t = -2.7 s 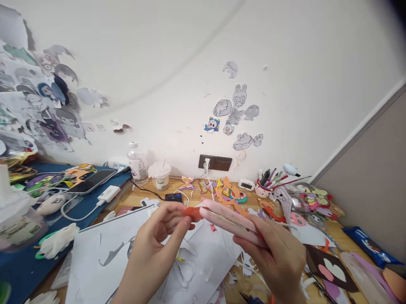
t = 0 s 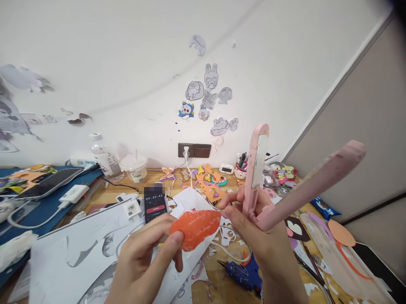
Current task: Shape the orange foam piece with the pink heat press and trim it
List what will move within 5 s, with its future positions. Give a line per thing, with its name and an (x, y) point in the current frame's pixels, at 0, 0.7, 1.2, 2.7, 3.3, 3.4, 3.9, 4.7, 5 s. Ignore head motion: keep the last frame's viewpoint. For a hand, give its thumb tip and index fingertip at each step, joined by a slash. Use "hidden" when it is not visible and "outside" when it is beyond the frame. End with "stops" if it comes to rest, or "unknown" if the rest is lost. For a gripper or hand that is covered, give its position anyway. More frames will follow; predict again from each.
orange foam cutout: (196, 228) (207, 233) (193, 230) (183, 216) (187, 265) (187, 261) (191, 262) (187, 241) (185, 221)
pink flat-iron heat press: (276, 201) (249, 203) (222, 208) (208, 205) (244, 210) (239, 207) (243, 215) (234, 209) (236, 205)
left hand: (179, 229)/(181, 266) (196, 248)/(204, 255) (182, 224)/(189, 229) (171, 231)/(174, 249) (175, 249)/(167, 290) (175, 249)/(167, 287) (177, 250)/(169, 282) (179, 236)/(182, 249) (170, 227)/(181, 218)
right hand: (227, 206)/(232, 206) (223, 207)/(226, 206) (209, 224)/(213, 214) (205, 210)/(218, 221) (207, 234)/(220, 220) (204, 237)/(216, 224) (203, 238)/(217, 232) (200, 237)/(204, 231) (207, 230)/(208, 234)

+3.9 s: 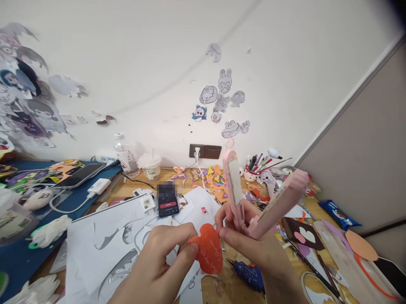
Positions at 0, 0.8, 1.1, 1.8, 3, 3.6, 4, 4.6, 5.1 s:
orange foam cutout: (209, 249) (204, 231) (203, 213) (217, 232) (193, 202) (200, 218) (201, 219) (191, 207) (204, 218)
pink flat-iron heat press: (257, 211) (248, 205) (250, 202) (250, 215) (232, 202) (216, 212) (217, 211) (247, 195) (218, 207)
left hand: (196, 238)/(189, 265) (198, 226)/(199, 237) (189, 217)/(199, 210) (199, 252)/(220, 243) (178, 211)/(174, 235) (189, 228)/(190, 260) (193, 228)/(195, 260) (177, 222)/(182, 257) (197, 231)/(197, 263)
right hand: (219, 229)/(232, 225) (216, 229)/(219, 224) (222, 223)/(223, 227) (221, 241)/(230, 238) (248, 218)/(233, 224) (217, 220)/(234, 235) (216, 217)/(231, 229) (278, 195)/(237, 215) (243, 198)/(228, 220)

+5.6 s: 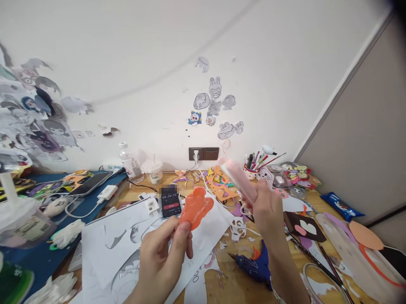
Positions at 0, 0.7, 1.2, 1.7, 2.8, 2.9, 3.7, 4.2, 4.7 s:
orange foam cutout: (196, 209) (188, 206) (192, 222) hidden hidden (202, 265) (178, 204) (177, 205) (173, 201)
pink flat-iron heat press: (242, 183) (245, 182) (207, 213) (250, 192) (189, 250) (185, 265) (224, 192) (206, 201) (206, 198)
left hand: (183, 226)/(188, 257) (178, 223)/(183, 250) (184, 237)/(193, 262) unknown
right hand: (260, 179)/(243, 202) (259, 181)/(241, 194) (236, 199)/(221, 212) (273, 179)/(236, 206) (204, 277)/(213, 215) (205, 279)/(212, 223) (225, 216)/(232, 194) (207, 211)/(204, 219) (203, 208)/(207, 209)

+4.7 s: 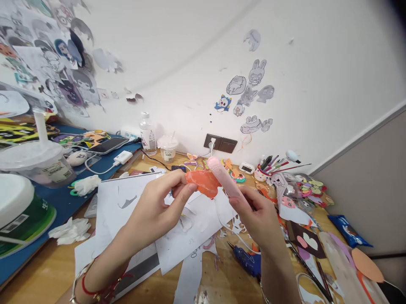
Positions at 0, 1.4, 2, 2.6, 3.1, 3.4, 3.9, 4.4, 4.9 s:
orange foam cutout: (203, 182) (213, 215) (206, 195) (211, 206) (213, 206) (217, 209) (223, 215) (217, 186) (225, 196)
pink flat-iron heat press: (231, 187) (269, 193) (231, 204) (232, 204) (240, 202) (237, 211) (252, 218) (271, 221) (255, 211)
left hand: (193, 184)/(185, 201) (196, 211)/(190, 234) (201, 201)/(201, 207) (198, 202)/(196, 215) (206, 210)/(202, 224) (198, 206)/(196, 223) (198, 216)/(195, 238) (189, 196)/(195, 209) (195, 211)/(192, 234)
right hand: (228, 197)/(228, 198) (262, 187)/(253, 202) (235, 222)/(232, 222) (236, 218)/(234, 219) (241, 213)/(244, 194) (241, 227)/(234, 223) (251, 225)/(247, 243) (283, 230)/(253, 242) (263, 226)/(255, 233)

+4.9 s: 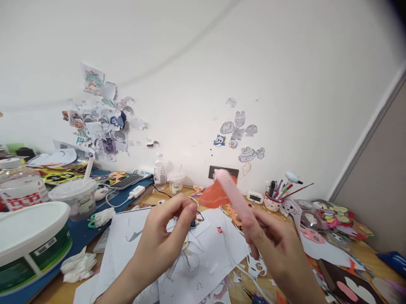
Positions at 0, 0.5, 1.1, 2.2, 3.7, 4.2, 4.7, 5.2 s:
orange foam cutout: (214, 194) (218, 212) (214, 199) (217, 206) (204, 199) (201, 218) (199, 208) (209, 200)
pink flat-iron heat press: (241, 208) (241, 215) (224, 194) (225, 198) (219, 202) (225, 221) (217, 216) (225, 206)
left hand: (193, 205)/(191, 227) (203, 208)/(203, 226) (212, 203)/(208, 216) (226, 217)/(212, 237) (218, 207)/(213, 235) (204, 206)/(202, 208) (193, 192)/(193, 200) (200, 200)/(196, 206)
right hand: (245, 214)/(247, 232) (245, 226)/(252, 243) (228, 198)/(230, 215) (226, 204)/(236, 223) (223, 207)/(223, 225) (226, 236)/(240, 236) (208, 229)/(221, 242) (221, 215)/(230, 241)

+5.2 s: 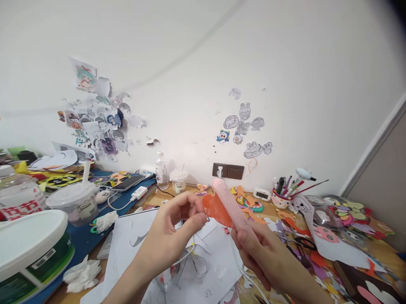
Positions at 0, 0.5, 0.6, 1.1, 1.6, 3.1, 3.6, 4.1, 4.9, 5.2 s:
orange foam cutout: (218, 210) (217, 212) (216, 212) (218, 211) (217, 212) (216, 209) (210, 200) (218, 199) (225, 211) (222, 210)
pink flat-iron heat press: (236, 215) (236, 217) (236, 218) (237, 219) (239, 222) (236, 216) hidden hidden (248, 225) (245, 224)
left hand: (207, 210)/(203, 216) (206, 209)/(205, 215) (206, 210)/(203, 215) (203, 208)/(202, 211) (201, 211)/(201, 213) (209, 210)/(207, 217) (208, 197)/(210, 213) (210, 203)/(209, 224) (216, 210)/(213, 234) (217, 208)/(211, 233)
right hand: (232, 228)/(244, 256) (231, 233)/(239, 254) (231, 233)/(239, 253) (231, 234)/(238, 255) (232, 237)/(243, 262) (231, 226)/(236, 246) unknown

